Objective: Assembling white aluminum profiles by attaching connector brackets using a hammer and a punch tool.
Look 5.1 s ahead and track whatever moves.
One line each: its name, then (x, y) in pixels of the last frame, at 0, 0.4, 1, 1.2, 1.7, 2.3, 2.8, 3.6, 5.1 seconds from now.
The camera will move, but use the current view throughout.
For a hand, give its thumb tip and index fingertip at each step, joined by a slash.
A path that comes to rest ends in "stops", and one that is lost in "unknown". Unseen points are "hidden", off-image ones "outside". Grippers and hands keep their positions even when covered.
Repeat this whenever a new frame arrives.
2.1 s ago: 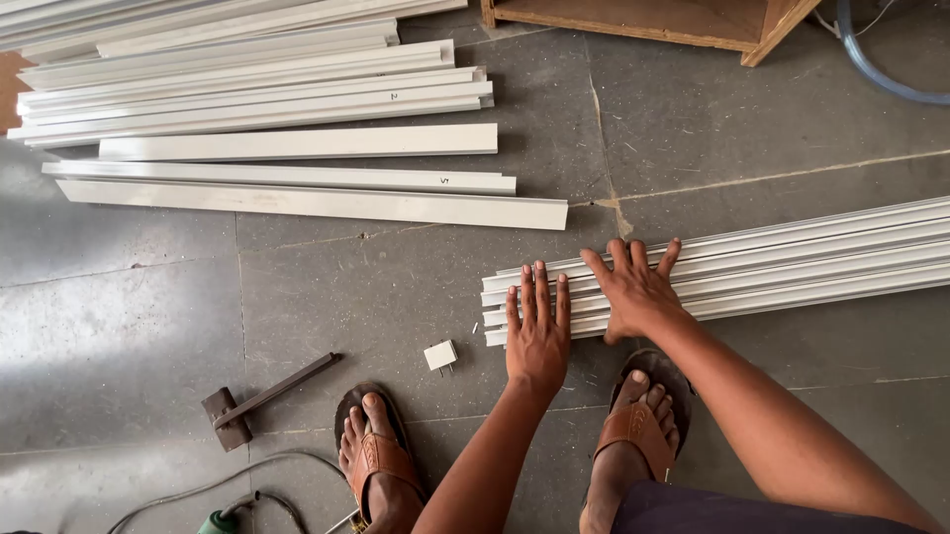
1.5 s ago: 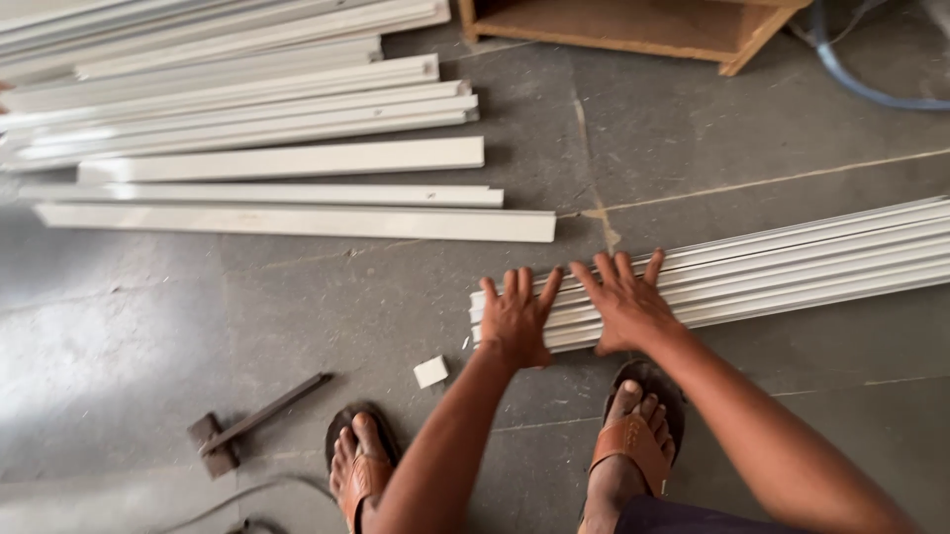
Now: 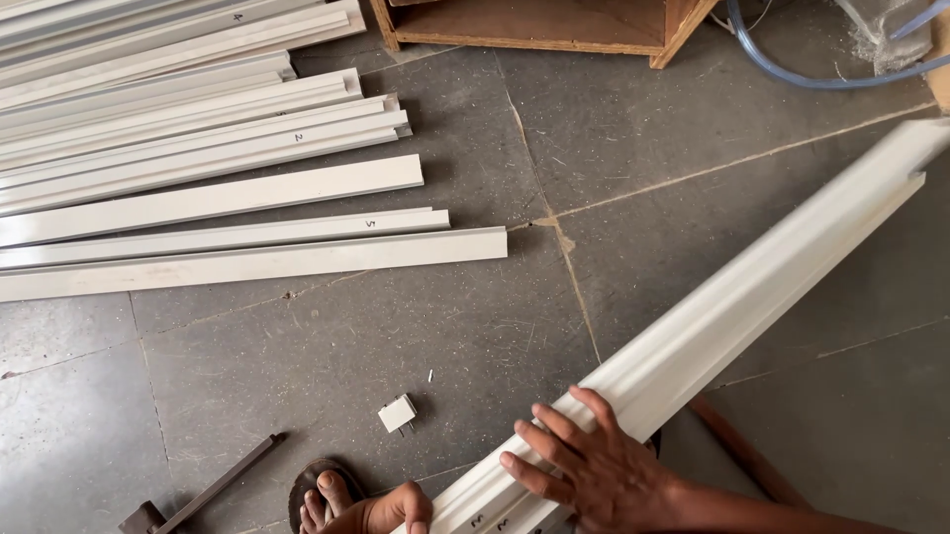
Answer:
bundle of white aluminum profiles: (683, 344) (688, 344) (690, 222) (686, 159) (680, 167) (648, 217) (597, 195) (572, 168) (572, 168)
long white aluminum profile: (200, 239) (200, 239) (200, 239) (200, 239) (188, 224) (57, 311) (57, 331) (128, 362) (581, 262)
long white aluminum profile: (237, 266) (237, 266) (237, 266) (237, 266) (228, 251) (107, 325) (92, 342) (180, 373) (580, 309)
right hand: (533, 530)/(512, 454) (539, 501)/(503, 437) (576, 297)/(543, 181) (580, 215)/(558, 97) (594, 212)/(574, 113) (568, 286)/(524, 190) (506, 284)/(437, 207) (476, 332)/(463, 257) (596, 304)/(595, 286)

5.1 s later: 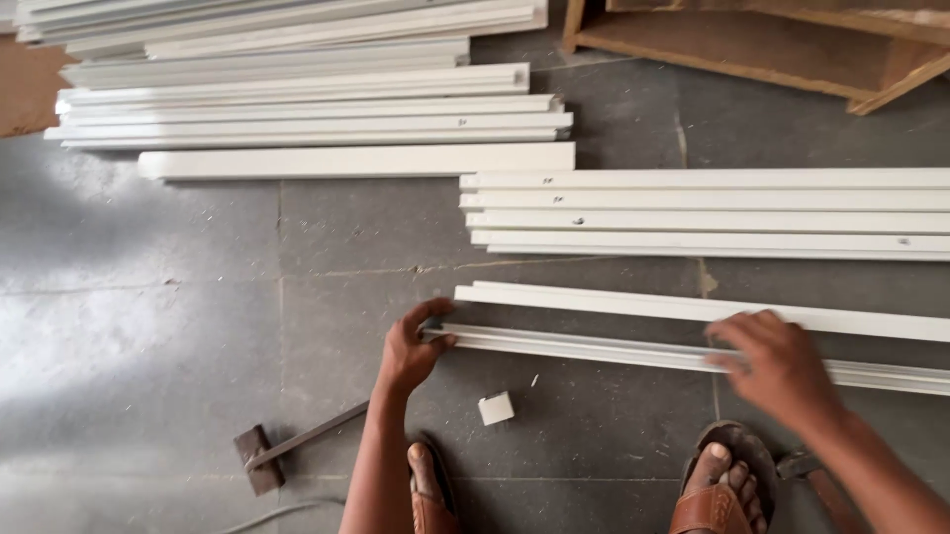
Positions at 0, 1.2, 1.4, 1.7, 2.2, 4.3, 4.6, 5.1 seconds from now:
shorter white aluminum profile: (356, 160) (345, 148) (319, 168) (404, 200) (620, 342) outside stops
long white aluminum profile: hidden hidden hidden hidden hidden (170, 144) (656, 373) (763, 373)
left hand: (452, 333)/(444, 296) (389, 185)/(395, 145) (353, 182)/(356, 151) (409, 214)/(410, 195) (396, 307)/(393, 291) (33, 104)/outside (308, 273)/(299, 310) (440, 310)/(365, 315)
right hand: (714, 356)/(716, 337) (712, 355)/(726, 331) (728, 358)/(743, 331) (689, 357)/(705, 319) (771, 392)/(777, 359) outside (640, 391)/(584, 328) (717, 378)/(706, 357)

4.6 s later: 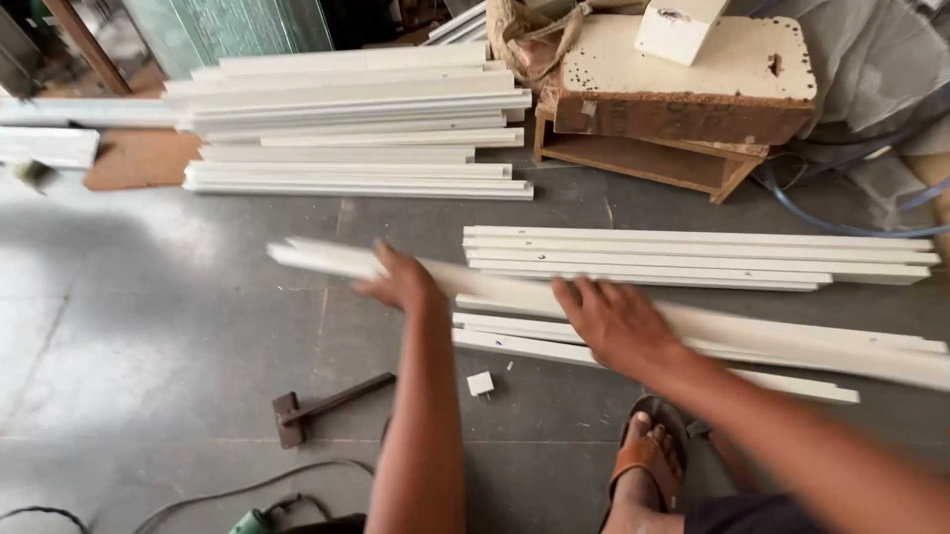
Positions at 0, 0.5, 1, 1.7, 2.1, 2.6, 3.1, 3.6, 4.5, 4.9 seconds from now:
long white aluminum profile: (705, 323) (705, 323) (705, 323) (705, 323) (653, 266) (662, 246) (685, 249) (708, 269) (696, 271) (679, 240)
long white aluminum profile: (705, 349) (705, 349) (705, 349) (682, 283) (661, 277) (657, 233) (675, 235) (708, 264) (687, 269) (639, 232)
shorter white aluminum profile: (653, 365) (653, 365) (653, 365) (622, 275) (609, 247) (618, 220) (646, 226) (686, 263) (665, 278) (665, 278)
long white aluminum profile: (609, 309) (688, 336) (692, 348) (691, 344) (673, 340) (681, 316) (710, 315) (721, 326) (712, 327) (703, 307)
small white bracket with pins: (479, 383) (479, 383) (479, 383) (479, 383) (479, 383) (479, 383) (479, 383) (497, 353) (512, 322) (517, 320)
left hand: (382, 243)/(360, 283) (455, 303)/(395, 311) (461, 318)/(438, 314) (439, 292)/(428, 301) (450, 270)/(439, 264) (443, 276)/(454, 274) (472, 284)/(490, 282) (494, 374)/(482, 353) (517, 339)/(513, 321) (526, 335)/(517, 315)
right hand: (599, 319)/(561, 276) (661, 350)/(652, 336) (707, 406)/(722, 383) (605, 354)/(617, 288) (616, 365)/(616, 273) (625, 345)/(616, 269) (639, 336)/(619, 272) (652, 340)/(625, 274) (618, 355)/(627, 276) (537, 339)/(531, 313)

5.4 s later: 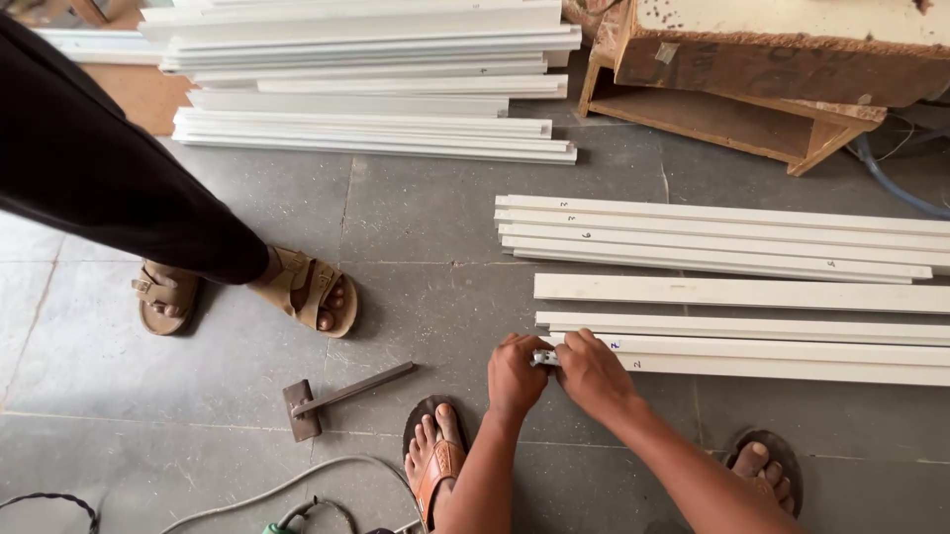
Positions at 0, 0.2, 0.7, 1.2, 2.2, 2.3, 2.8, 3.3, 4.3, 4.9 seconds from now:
long white aluminum profile: (757, 368) (754, 364) (719, 366) stops
hammer with wooden handle: hidden hidden hidden hidden hidden hidden (902, 459) outside (637, 392) (617, 385)
right hand: (565, 366)/(563, 361) (564, 365)/(559, 357) (671, 375)/(697, 385) outside (812, 521)/(848, 479) (813, 508)/(846, 464) (862, 399)/(883, 335) outside/(941, 327) (667, 429)/(664, 396) (656, 425)/(624, 380)

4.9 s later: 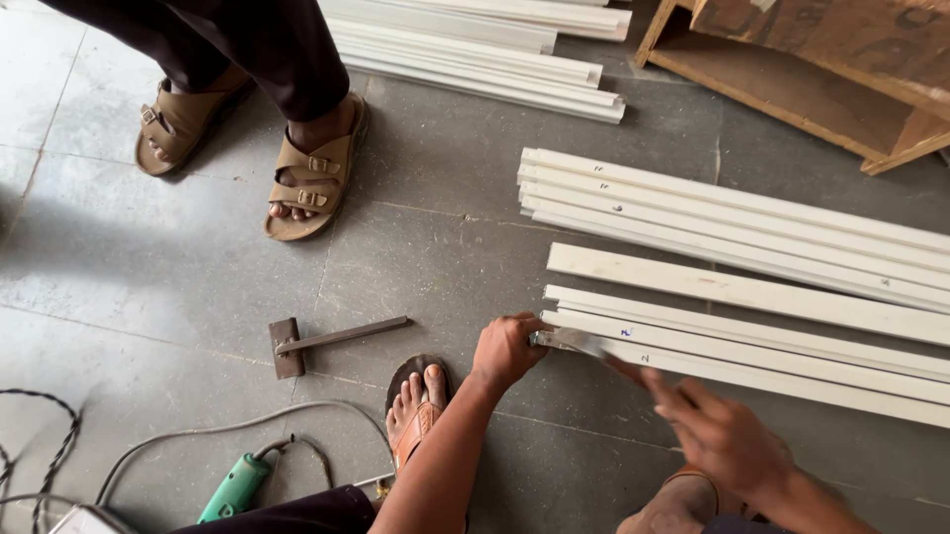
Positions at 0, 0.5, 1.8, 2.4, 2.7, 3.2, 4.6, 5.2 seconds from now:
small white bracket with pins: (546, 340) (544, 344) (557, 315) (555, 317) (552, 319) (547, 316) (557, 296) (553, 296)
hammer with wooden handle: (634, 374) (619, 367) (650, 385) (647, 384) (649, 349) (610, 344) (647, 375) (645, 374)
left hand: (545, 345)/(552, 330) (543, 350)/(548, 334) (547, 322)/(550, 307) (541, 324)/(548, 307) (541, 325)/(548, 310) (540, 328)/(544, 313) (553, 303)/(556, 287) (550, 300)/(553, 287)
right hand: (668, 423)/(643, 370) (665, 410)/(634, 357) (673, 432)/(661, 376) (677, 431)/(661, 373) (673, 400)/(666, 344) (645, 391)/(624, 344) (668, 427)/(663, 368) (667, 425)/(662, 369)

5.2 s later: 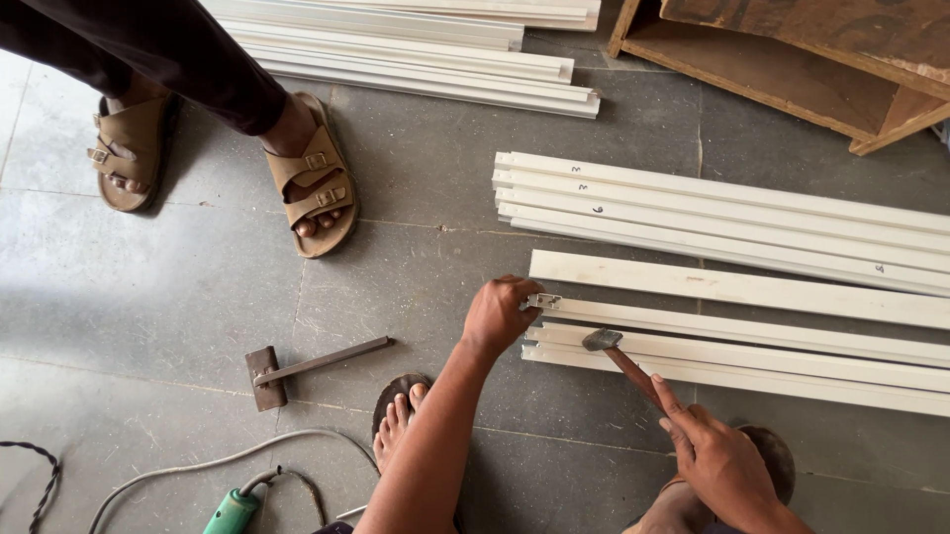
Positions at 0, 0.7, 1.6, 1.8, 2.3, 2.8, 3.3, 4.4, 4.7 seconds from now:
long white aluminum profile: (750, 289) (750, 289) (750, 289) (750, 289) (750, 289) (774, 297) (778, 311) (760, 315) (760, 315)
small white bracket with pins: (542, 301) (537, 303) (553, 311) (555, 318) (579, 288) (547, 253) (532, 278) (562, 291) (557, 297)
hammer with wooden handle: (640, 378) (616, 333) (641, 346) (640, 352) (642, 351) (644, 354) (646, 355) stops
left hand: (539, 306)/(541, 292) (538, 307)/(541, 295) (546, 322)/(548, 306) (534, 313)/(544, 313) (584, 298)/(573, 280) (556, 256)/(544, 261) (534, 278)/(527, 274) (557, 305)/(558, 277) (548, 304)/(558, 285)
right hand: (665, 430)/(657, 372) (646, 380)/(631, 328) (663, 395)/(664, 344) (667, 406)/(661, 349) (668, 404)/(666, 346) (667, 406)/(668, 350) stops

